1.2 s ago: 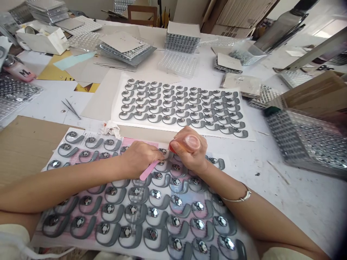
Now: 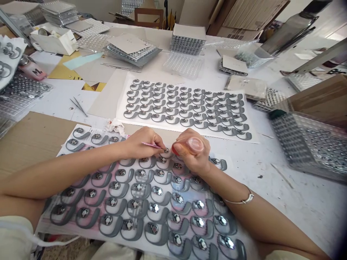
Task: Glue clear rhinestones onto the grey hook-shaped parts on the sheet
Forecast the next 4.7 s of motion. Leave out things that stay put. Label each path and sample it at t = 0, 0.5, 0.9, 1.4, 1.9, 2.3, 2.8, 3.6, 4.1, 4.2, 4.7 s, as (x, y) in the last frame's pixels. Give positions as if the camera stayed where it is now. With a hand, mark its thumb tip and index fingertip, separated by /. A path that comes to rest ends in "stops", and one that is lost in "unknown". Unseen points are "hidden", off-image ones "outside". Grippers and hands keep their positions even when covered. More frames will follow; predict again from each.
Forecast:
red glue squeeze bottle: (188, 147) (187, 146) (186, 145) (217, 123) (210, 134) (189, 147) (182, 150) (181, 150) (183, 150) stops
pink rhinestone picker stick: (153, 146) (153, 144) (153, 142) (152, 144) (144, 165) (146, 181) (146, 193) stops
left hand: (163, 152)/(166, 153) (164, 151)/(166, 152) (164, 151)/(167, 152) (163, 152)/(164, 152) (159, 165)/(162, 163) (158, 171)/(160, 170) (160, 173)/(159, 171) stops
right hand: (175, 144)/(177, 147) (174, 143)/(176, 146) (174, 142)/(175, 146) (215, 111)/(213, 123) (207, 122)/(207, 128) (181, 141)/(182, 149) (172, 146)/(174, 152) (170, 147)/(172, 153) (171, 147)/(173, 153) (173, 146)/(175, 153) (174, 145)/(175, 152)

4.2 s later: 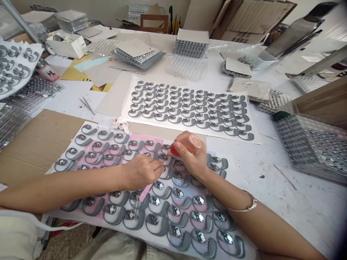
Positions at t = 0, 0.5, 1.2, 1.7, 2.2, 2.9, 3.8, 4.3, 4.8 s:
red glue squeeze bottle: (185, 146) (186, 145) (185, 145) (186, 148) (186, 152) (186, 154) (183, 154) (210, 136) (225, 146)
pink rhinestone picker stick: (149, 186) (149, 187) (149, 186) (148, 183) (148, 169) (148, 155) (149, 149) (149, 150) (140, 159)
left hand: (162, 168)/(162, 169) (160, 168)/(161, 169) (161, 168)/(162, 169) (160, 169)/(162, 168) (158, 163)/(162, 166) (157, 160)/(162, 162) (160, 158)/(162, 158) (161, 159)/(162, 158) (157, 164)/(157, 160)
right hand: (175, 142)/(176, 149) (175, 141)/(177, 148) (174, 142)/(176, 148) (174, 144)/(177, 150) (173, 150)/(176, 153) (172, 152)/(174, 156) (170, 152)/(172, 154) (206, 126)/(203, 133) (224, 135)/(218, 139)

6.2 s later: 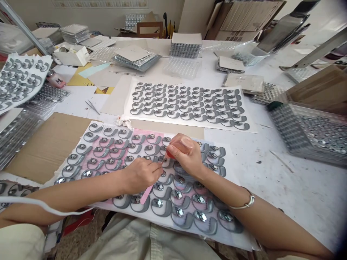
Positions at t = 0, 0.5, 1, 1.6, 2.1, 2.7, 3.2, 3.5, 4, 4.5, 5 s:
red glue squeeze bottle: (179, 147) (179, 148) (179, 146) (184, 148) (182, 148) (182, 149) (183, 151) stops
pink rhinestone picker stick: (150, 188) (149, 190) (149, 189) (149, 189) (149, 189) (149, 188) (147, 176) (145, 174) (145, 174) (146, 171) (145, 168)
left hand: (160, 171)/(160, 171) (160, 171)/(161, 170) (161, 171)/(161, 170) (161, 170)/(161, 170) (160, 170)/(161, 170) (159, 170)/(160, 171) (159, 165)/(161, 167) stops
right hand: (168, 145)/(173, 151) (168, 145)/(172, 150) (168, 145)/(172, 150) (172, 145)/(175, 151) (170, 145)/(173, 151) (169, 147)/(172, 152) (169, 150)/(174, 153) (169, 151)/(173, 155) stops

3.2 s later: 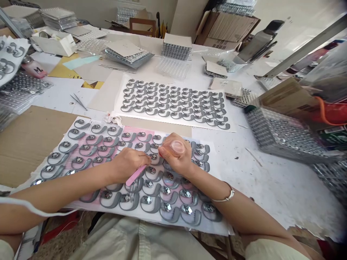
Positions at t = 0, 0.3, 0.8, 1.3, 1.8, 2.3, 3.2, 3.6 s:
red glue squeeze bottle: (172, 148) (172, 148) (173, 150) (172, 150) (172, 150) (172, 150) (171, 151) (197, 135)
pink rhinestone picker stick: (137, 173) (135, 172) (135, 172) (136, 168) (135, 166) (134, 163) (133, 161) (130, 165)
right hand: (159, 147)/(164, 150) (159, 148)/(163, 151) (159, 150)/(163, 153) (158, 152)/(162, 153) (160, 151)/(163, 154) (159, 150)/(162, 154) (158, 151)/(160, 154) (194, 126)/(191, 137)

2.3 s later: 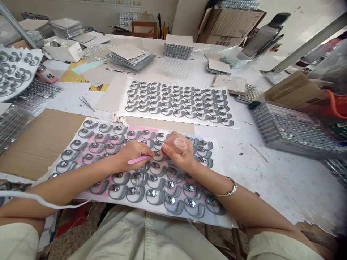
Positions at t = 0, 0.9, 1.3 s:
red glue squeeze bottle: (175, 146) (174, 147) (198, 130)
right hand: (162, 146)/(165, 150) (161, 147)/(163, 150) (194, 122)/(192, 132)

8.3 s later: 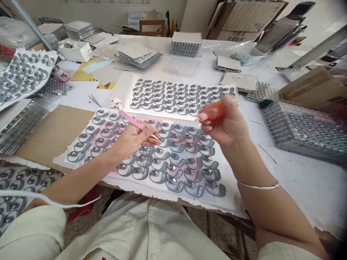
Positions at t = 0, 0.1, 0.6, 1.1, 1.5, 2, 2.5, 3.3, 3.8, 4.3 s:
red glue squeeze bottle: hidden (205, 112) (187, 120) (189, 125) (184, 128) (178, 135) (173, 138) (175, 139) (175, 138) (180, 138)
pink rhinestone picker stick: (137, 123) (141, 129) (147, 158) (147, 163) (149, 166) (149, 174) (150, 179) stops
left hand: (156, 126)/(157, 134) (163, 135)/(161, 138) (158, 153)/(163, 152) (157, 155)/(163, 153) (157, 156)/(163, 155) (154, 162)/(158, 161) (154, 163)/(156, 164) stops

